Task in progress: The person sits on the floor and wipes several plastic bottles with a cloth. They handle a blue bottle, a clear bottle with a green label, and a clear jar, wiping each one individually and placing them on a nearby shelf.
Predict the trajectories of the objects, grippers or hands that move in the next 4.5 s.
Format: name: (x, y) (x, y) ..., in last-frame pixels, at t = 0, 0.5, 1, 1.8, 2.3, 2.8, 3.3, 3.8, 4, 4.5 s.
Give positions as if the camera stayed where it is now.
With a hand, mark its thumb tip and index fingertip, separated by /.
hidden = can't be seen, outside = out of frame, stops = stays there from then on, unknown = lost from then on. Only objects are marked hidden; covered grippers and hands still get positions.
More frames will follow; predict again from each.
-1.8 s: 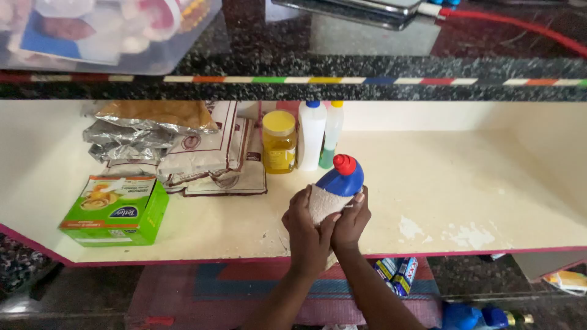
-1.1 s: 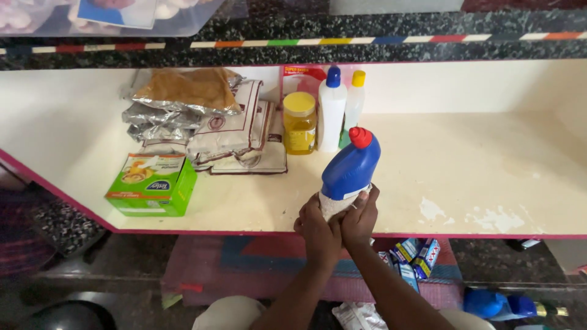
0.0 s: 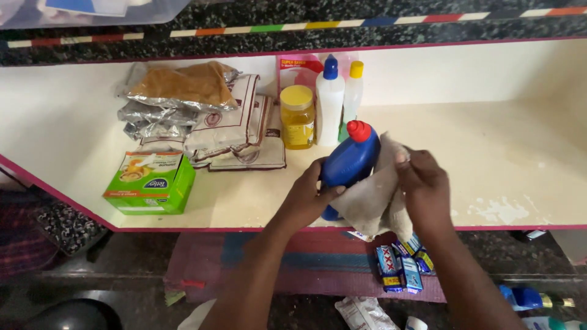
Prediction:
blue Harpic bottle with red cap: (347, 167) (342, 158) (337, 153) (341, 162) (343, 157) (342, 156) (353, 161) (342, 153) (344, 139) (341, 152)
off-white wiping cloth: (376, 194) (352, 180) (349, 186) (360, 192) (357, 191) (343, 192) (345, 213) (344, 184) (333, 180) (350, 183)
left hand: (343, 189)/(330, 160) (332, 197)/(328, 147) (341, 190)/(324, 137) (344, 194)/(318, 143) (341, 188)/(320, 141) (333, 186)/(327, 147) (347, 188)/(328, 157) (336, 182)/(319, 154) (340, 175)/(326, 153) (353, 205)/(320, 154)
right hand: (400, 160)/(394, 152) (374, 134)/(360, 112) (365, 145)/(359, 131) (376, 152)/(364, 144) (375, 152)/(370, 140) (358, 156)/(366, 132) (385, 183)/(371, 169) (366, 146)/(361, 132) (369, 139)/(360, 125) (377, 138)/(364, 137)

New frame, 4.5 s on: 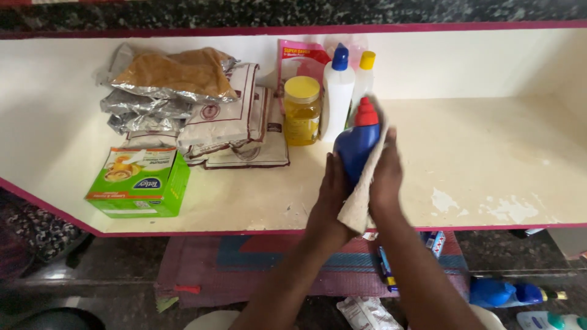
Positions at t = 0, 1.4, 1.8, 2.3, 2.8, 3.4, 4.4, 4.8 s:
blue Harpic bottle with red cap: (356, 151) (350, 159) (366, 153) (361, 159) (358, 150) (356, 153) (360, 140) (339, 148)
off-white wiping cloth: (363, 183) (354, 150) (349, 182) (354, 210) (369, 160) (365, 154) (367, 169) (361, 184)
left hand: (369, 208)/(334, 154) (359, 173)/(347, 139) (349, 172)/(343, 137) (352, 171)/(333, 137) (351, 169)/(336, 137) (346, 177)/(340, 152) (345, 185)/(346, 165) (350, 173)/(318, 127)
right hand: (394, 136)/(376, 134) (388, 104)/(380, 117) (404, 152)/(380, 151) (394, 174)/(377, 170) (409, 141)/(386, 142) (404, 123)/(383, 119) (387, 119)/(378, 107) (357, 130)/(347, 122)

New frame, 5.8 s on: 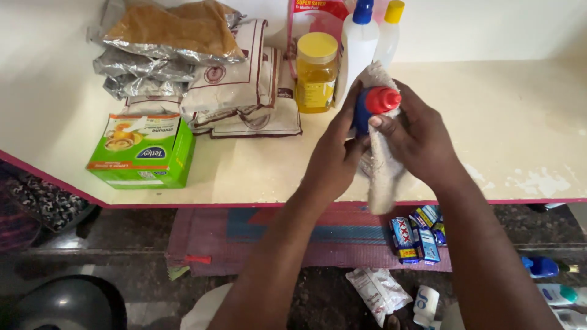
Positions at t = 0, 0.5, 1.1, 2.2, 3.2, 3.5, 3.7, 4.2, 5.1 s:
blue Harpic bottle with red cap: (369, 112) (369, 113) (312, 136) (328, 156) (321, 149) (324, 153) (325, 151) (329, 152) (330, 152)
off-white wiping cloth: (383, 160) (384, 163) (339, 148) (374, 176) (368, 161) (383, 167) (386, 167) (388, 175) (382, 174)
left hand: (366, 143)/(353, 86) (365, 137)/(356, 86) (316, 111)/(308, 106) (315, 123)/(307, 118) (316, 123)/(303, 116) (305, 124)/(298, 117) (305, 123)/(298, 113) (301, 123)/(297, 119) (320, 124)/(311, 122)
right hand: (373, 119)/(379, 85) (375, 123)/(384, 98) (325, 175)/(335, 107) (359, 199)/(367, 141) (360, 167)/(353, 133) (376, 168)/(370, 140) (383, 171)/(374, 143) (383, 184)/(372, 142) (370, 164)/(368, 136)

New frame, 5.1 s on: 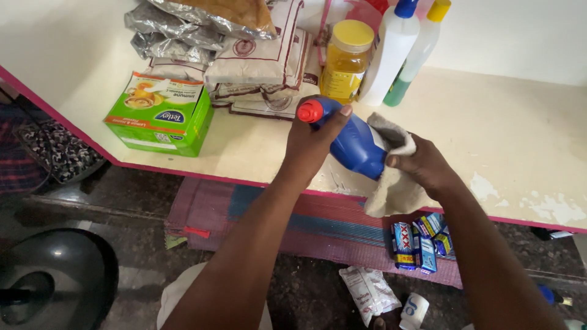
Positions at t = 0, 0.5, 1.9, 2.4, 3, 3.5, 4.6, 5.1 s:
blue Harpic bottle with red cap: (351, 142) (344, 137) (344, 134) (350, 130) (366, 132) (377, 116) (350, 107) (348, 140)
off-white wiping cloth: (396, 174) (368, 169) (374, 172) (368, 160) (398, 171) (382, 157) (362, 162) (374, 158)
left hand: (347, 111)/(336, 109) (344, 108)/(332, 105) (340, 101)/(337, 99) (355, 95)/(342, 81) (382, 131)/(372, 109) (399, 143)/(385, 86) (362, 85)/(367, 95) (331, 100)/(342, 101)
right hand: (387, 162)/(388, 135) (349, 175)/(369, 119) (371, 167)/(381, 121) (374, 104)/(363, 100) (417, 135)/(404, 128) (420, 113)/(404, 110) (382, 113)/(370, 95) (391, 137)/(384, 129)

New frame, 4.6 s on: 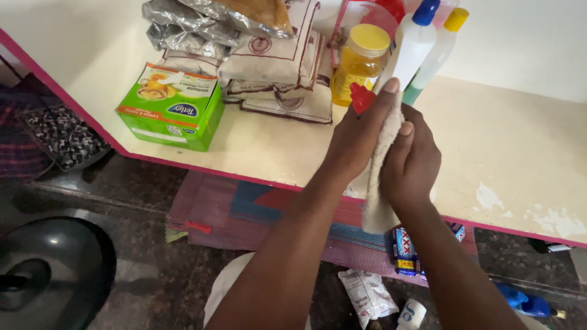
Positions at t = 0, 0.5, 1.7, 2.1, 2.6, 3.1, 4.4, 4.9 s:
blue Harpic bottle with red cap: (371, 115) (364, 147) (407, 154) (420, 166) (392, 150) (409, 173) (362, 77) (359, 79)
off-white wiping cloth: (383, 170) (390, 166) (440, 192) (418, 211) (416, 240) (430, 263) (360, 188) (356, 236)
left hand: (388, 94)/(388, 103) (352, 106)/(361, 107) (438, 155)/(415, 123) (450, 184)/(425, 136) (421, 164)/(395, 131) (425, 205)/(424, 134) (359, 206)/(328, 174) (369, 229)/(373, 210)
right hand: (408, 123)/(395, 104) (408, 146)/(400, 138) (473, 143)/(442, 137) (459, 168)/(438, 162) (422, 194)/(424, 196) (395, 209)/(426, 173) (342, 116)/(380, 108) (428, 231)/(429, 231)

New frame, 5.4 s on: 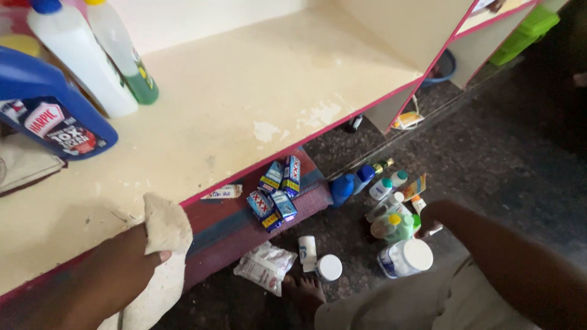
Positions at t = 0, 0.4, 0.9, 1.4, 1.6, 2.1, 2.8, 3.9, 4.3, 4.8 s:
off-white wiping cloth: (163, 261) (188, 249) (177, 240) (129, 262) (93, 262) (10, 307) (81, 260) (52, 259) (44, 251) outside
clear bottle with green label and white cap: (384, 207) (384, 207) (384, 198) (294, 140) (107, 192) outside (17, 198) (25, 191) outside (8, 264)
left hand: (171, 251)/(165, 229) (194, 246)/(187, 229) (163, 227)/(147, 241) (95, 222)/(95, 174) (41, 221)/(39, 171) (78, 307)/outside (75, 240)/(48, 189) (47, 237)/(4, 187) outside outside
right hand: (407, 222)/(417, 211) (392, 221)/(417, 206) (390, 186)/(399, 178) (320, 84)/(320, 78) (135, 131)/(125, 115) outside (30, 152)/(20, 174) (67, 199)/(48, 137) (34, 241)/(9, 175) (70, 285)/(19, 247)

